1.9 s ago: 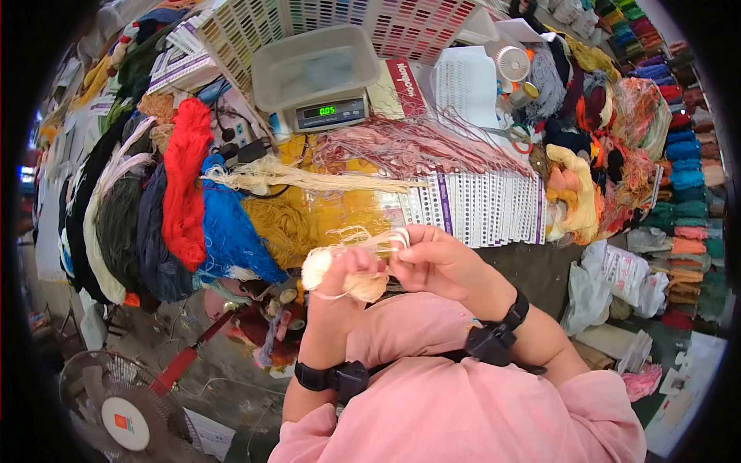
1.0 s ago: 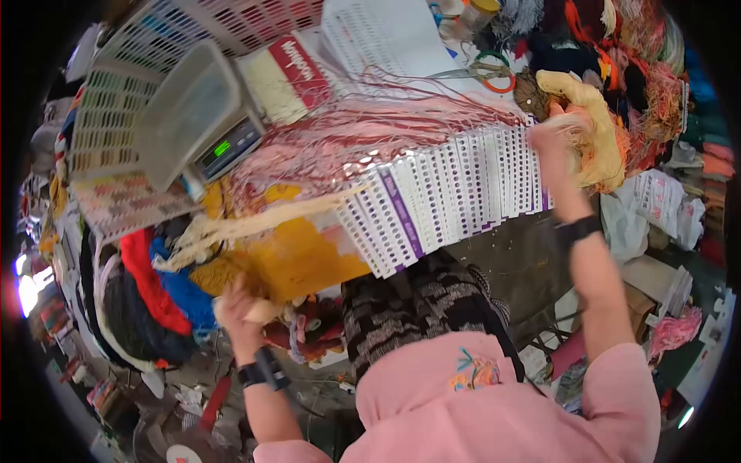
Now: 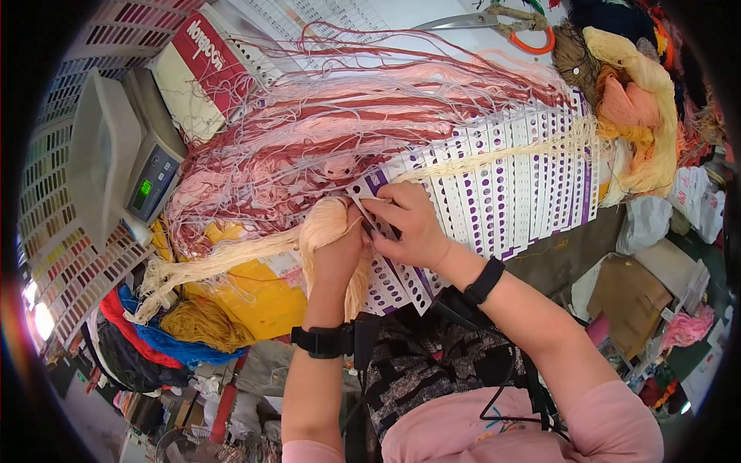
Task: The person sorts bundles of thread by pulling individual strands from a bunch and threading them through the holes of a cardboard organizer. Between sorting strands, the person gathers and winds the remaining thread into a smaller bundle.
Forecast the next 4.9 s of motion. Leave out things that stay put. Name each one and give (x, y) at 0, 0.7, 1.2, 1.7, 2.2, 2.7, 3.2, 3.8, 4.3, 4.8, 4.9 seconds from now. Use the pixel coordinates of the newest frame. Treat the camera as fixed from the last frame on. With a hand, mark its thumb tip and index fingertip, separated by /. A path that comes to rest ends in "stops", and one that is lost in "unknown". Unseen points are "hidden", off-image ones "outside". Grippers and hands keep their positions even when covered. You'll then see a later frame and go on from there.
cream thread bundle: (328, 229) (265, 295) (226, 436) outside outside outside outside outside (222, 462) (225, 373) (232, 348)
length of cream thread strands: (475, 163) (322, 224) (184, 318) hidden hidden hidden hidden hidden hidden hidden hidden
length of cream thread strands: hidden hidden hidden hidden hidden hidden hidden hidden hidden (606, 194) (606, 138)
left hand: (356, 210)/(358, 206) (240, 273)/(244, 261) (188, 426)/(206, 411) outside outside outside outside outside (184, 447)/(186, 456) (179, 366)/(181, 362) (206, 321)/(214, 309)
right hand: (377, 235)/(370, 204) (365, 221)/(365, 194) (352, 264)/(347, 234) outside outside outside outside outside outside (680, 140)/(677, 138) (555, 159)/(547, 153)

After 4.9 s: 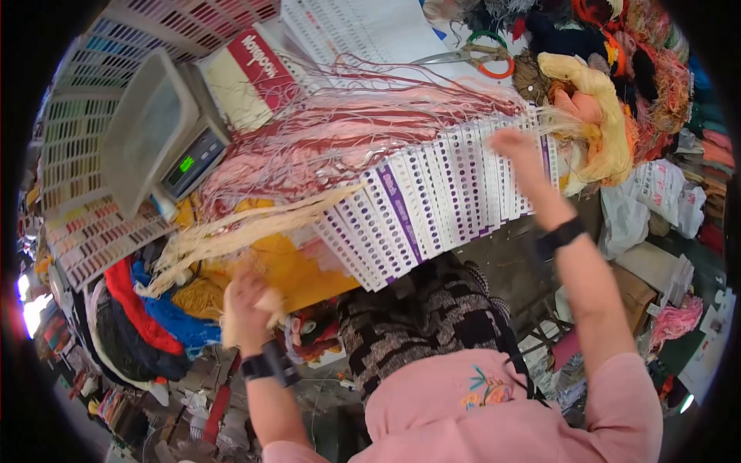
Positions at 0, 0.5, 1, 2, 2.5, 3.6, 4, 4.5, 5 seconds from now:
cream thread bundle: (255, 301) (357, 190) (351, 194) (270, 260) (284, 341) outside outside outside outside
length of cream thread strands: (538, 125) (476, 136) (468, 134) (333, 187) (250, 223) hidden hidden hidden hidden
left hand: (234, 275)/(244, 264) (399, 173)/(396, 177) (376, 177)/(378, 172) (223, 236)/(229, 229) (248, 339)/(266, 330) outside outside/(240, 458) (212, 457)/(234, 442) (216, 459)/(239, 444)
right hand: (503, 141)/(498, 139) (416, 170)/(416, 160) (401, 186)/(398, 167) (392, 184)/(396, 161) (394, 198)/(396, 184) outside outside outside outside

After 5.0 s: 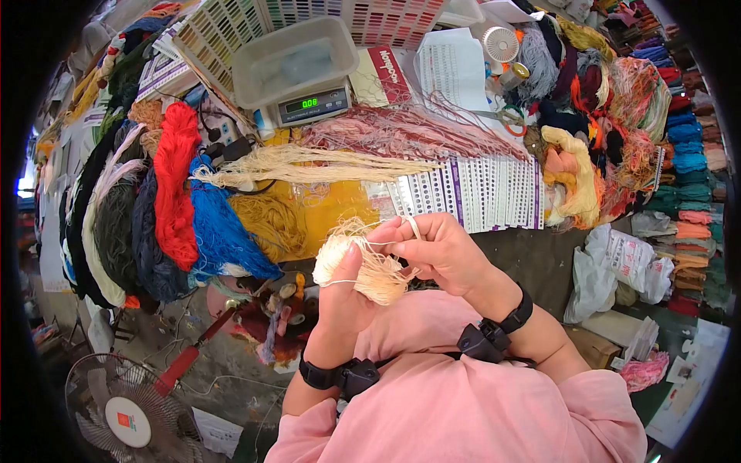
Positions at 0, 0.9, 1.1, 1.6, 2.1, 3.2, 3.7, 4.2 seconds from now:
cream thread bundle: (359, 266) (356, 264) (356, 261) (381, 231) (296, 269) (433, 169) (438, 165) (373, 170)
length of cream thread strands: (410, 227) (399, 219) (399, 235) (439, 245) (512, 207) (506, 167) (498, 169) (404, 152)
left hand: (348, 241)/(390, 223) (338, 242)/(377, 224) (341, 242)/(376, 228) (397, 237)/(401, 241) (206, 275)/(211, 270) (453, 169)/(453, 169) (446, 164)/(444, 161) (348, 143)/(354, 147)
right hand: (396, 252)/(379, 244) (404, 237)/(391, 235) (389, 253)/(380, 252) (462, 252)/(465, 259) (597, 172)/(597, 173) (464, 175)/(466, 161) stops

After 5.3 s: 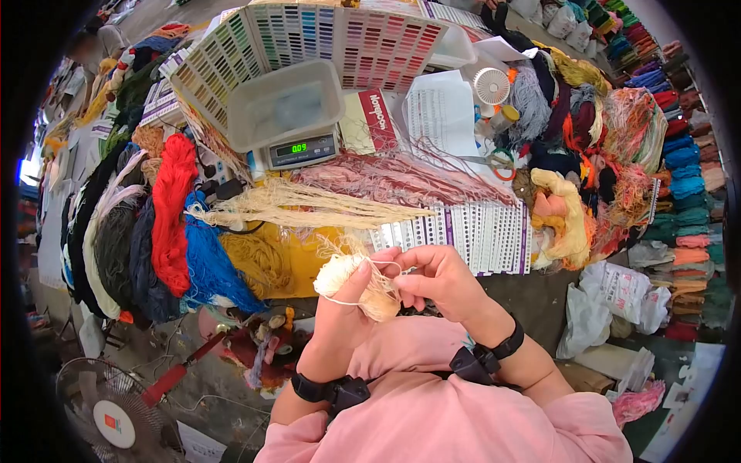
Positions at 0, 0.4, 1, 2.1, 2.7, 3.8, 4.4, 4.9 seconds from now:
cream thread bundle: (357, 285) (338, 291) (307, 299) (289, 314) (293, 317) (258, 313) (422, 218) (431, 211)
length of cream thread strands: hidden hidden (339, 288) (314, 288) (318, 288) (501, 250) (507, 205) (494, 209)
left hand: (364, 265)/(390, 254) (355, 278)/(376, 263) (319, 283)/(338, 272) (292, 295)/(318, 278) (297, 300)/(317, 281) (181, 319)/(181, 318) (448, 213)/(448, 214) (450, 212)/(449, 211)
right hand: (400, 275)/(393, 280) (388, 278)/(381, 282) (352, 283)/(344, 289) (326, 307)/(323, 307) (319, 305)/(309, 299) (599, 217)/(599, 222) (465, 212)/(468, 210) (456, 223)/(460, 208)

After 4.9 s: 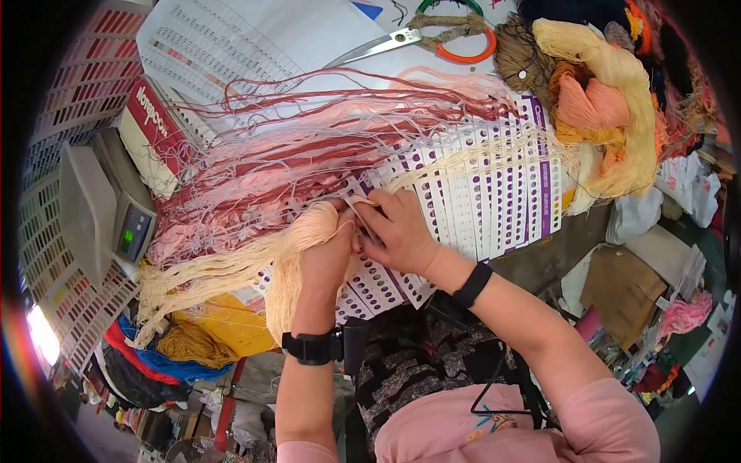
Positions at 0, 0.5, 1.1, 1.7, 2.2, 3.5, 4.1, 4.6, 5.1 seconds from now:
cream thread bundle: (301, 241) (300, 254) (200, 357) outside outside outside stops
length of cream thread strands: (457, 162) (436, 174) (242, 269) hidden hidden hidden hidden hidden hidden
left hand: (349, 215)/(350, 205) (325, 239)/(340, 222) (126, 356)/(129, 339) outside outside outside outside outside outside
right hand: (368, 233)/(361, 204) (375, 219)/(367, 208) (360, 228)/(356, 201) outside outside outside outside outside outside

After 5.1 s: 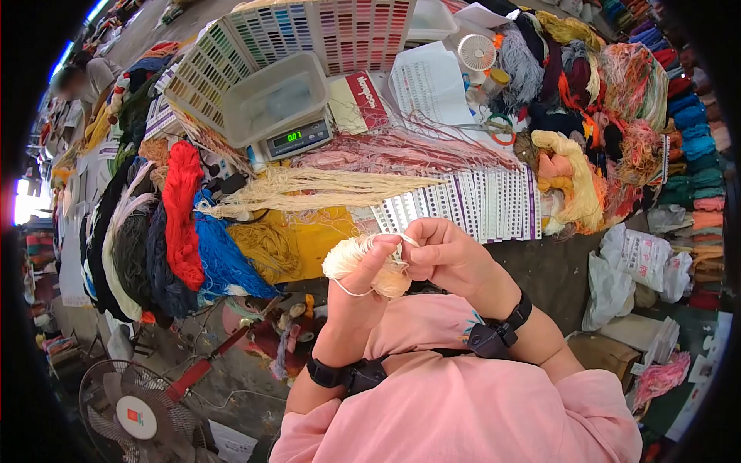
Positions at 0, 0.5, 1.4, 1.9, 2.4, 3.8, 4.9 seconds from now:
cream thread bundle: (365, 265) (370, 262) (364, 265) (383, 244) (300, 266) (432, 176) (408, 201)
length of cream thread strands: (403, 238) (407, 228) (394, 226) (445, 241) (492, 188) (501, 170) (410, 148)
left hand: (375, 246)/(392, 238) (355, 236)/(400, 223) (366, 241)/(389, 217) (407, 240)/(412, 254) (223, 280)/(228, 281) (450, 177)/(450, 176) (394, 190)/(404, 193)
right hand: (415, 242)/(407, 243) (411, 237)/(401, 240) (401, 242)/(397, 243) (448, 256)/(440, 255) (580, 163)/(582, 167) (466, 186)/(466, 175) (458, 191)/(459, 183)

